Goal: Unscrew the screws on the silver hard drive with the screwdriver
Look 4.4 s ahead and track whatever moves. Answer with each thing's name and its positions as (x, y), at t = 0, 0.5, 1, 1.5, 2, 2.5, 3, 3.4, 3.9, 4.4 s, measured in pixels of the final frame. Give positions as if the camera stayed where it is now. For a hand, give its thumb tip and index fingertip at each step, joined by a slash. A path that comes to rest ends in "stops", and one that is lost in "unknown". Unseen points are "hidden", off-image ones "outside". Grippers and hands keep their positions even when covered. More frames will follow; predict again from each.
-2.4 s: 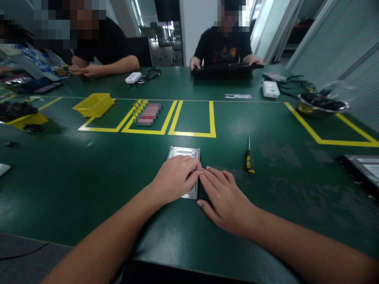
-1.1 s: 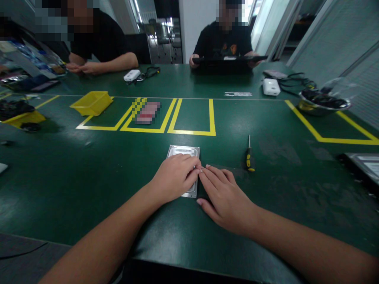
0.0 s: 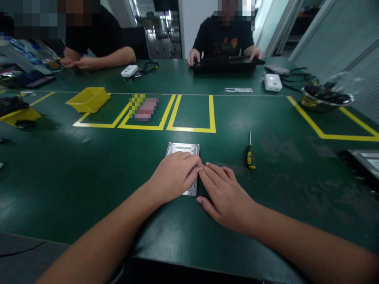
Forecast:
left hand: (198, 168)/(199, 169) (199, 168)/(199, 168) (199, 168)/(199, 168) (199, 168)/(199, 169) (198, 169)/(199, 169) (198, 168)/(197, 171) (193, 164)/(193, 166) (175, 142)/(174, 136) (178, 145)/(177, 145) (178, 146)/(177, 146)

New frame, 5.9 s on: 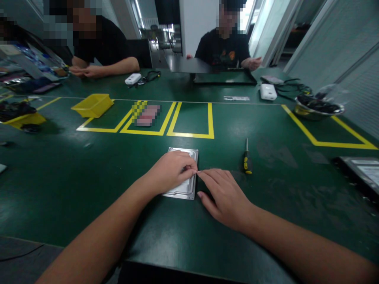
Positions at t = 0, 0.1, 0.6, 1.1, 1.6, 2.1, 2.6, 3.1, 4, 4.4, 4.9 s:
left hand: (195, 171)/(195, 173) (196, 171)/(194, 173) (197, 168)/(194, 171) (196, 166)/(193, 171) (192, 166)/(190, 172) (176, 159)/(175, 161) (176, 160)/(174, 162) (175, 158)/(173, 159) (174, 156)/(173, 159) (179, 158)/(180, 159) (186, 162)/(186, 164)
right hand: (201, 193)/(196, 175) (202, 192)/(197, 175) (203, 190)/(197, 176) (201, 194)/(194, 178) (200, 202)/(191, 188) (199, 207)/(190, 195) (200, 205)/(191, 193) (213, 181)/(211, 172) (210, 185)/(207, 177) stops

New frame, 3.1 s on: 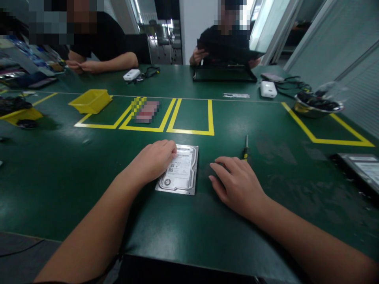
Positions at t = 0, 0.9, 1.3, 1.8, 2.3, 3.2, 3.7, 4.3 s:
left hand: (175, 154)/(174, 155) (175, 152)/(173, 155) (179, 154)/(180, 154) (186, 157)/(187, 160) (187, 157)/(187, 159) (187, 158)/(186, 160) (186, 157)/(187, 160) (177, 152)/(180, 151)
right hand: (213, 176)/(211, 168) (210, 180)/(207, 173) stops

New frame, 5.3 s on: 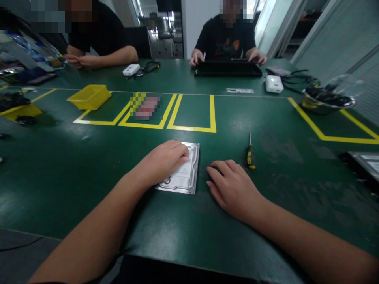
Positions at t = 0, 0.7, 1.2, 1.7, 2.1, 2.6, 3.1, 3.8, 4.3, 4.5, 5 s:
left hand: (188, 158)/(185, 160) (196, 164)/(197, 166) (199, 165)/(199, 169) (196, 165)/(197, 166) (195, 166)/(198, 167) (193, 170)/(198, 163) (186, 146)/(186, 148) (162, 163)/(163, 160) (162, 163)/(162, 164) stops

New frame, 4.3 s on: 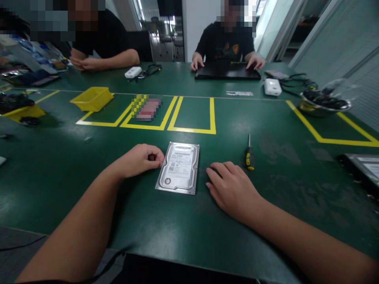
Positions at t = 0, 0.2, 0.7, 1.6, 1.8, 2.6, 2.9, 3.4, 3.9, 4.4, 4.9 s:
left hand: (163, 164)/(162, 165) (162, 164)/(162, 166) (163, 163)/(162, 164) (162, 161)/(160, 162) (163, 163)/(165, 160) (164, 165)/(162, 165) (164, 162)/(162, 165) (163, 163)/(162, 165) (161, 159)/(160, 160) (162, 157)/(166, 154) (163, 143)/(165, 143)
right hand: (209, 182)/(207, 174) (209, 182)/(207, 174) (209, 182)/(207, 174) (210, 183)/(207, 174) (210, 182)/(207, 173) (209, 183)/(207, 174) (209, 182)/(207, 173) (209, 183)/(207, 173) (209, 183)/(207, 173) (209, 183)/(207, 173) (234, 160)/(242, 161)

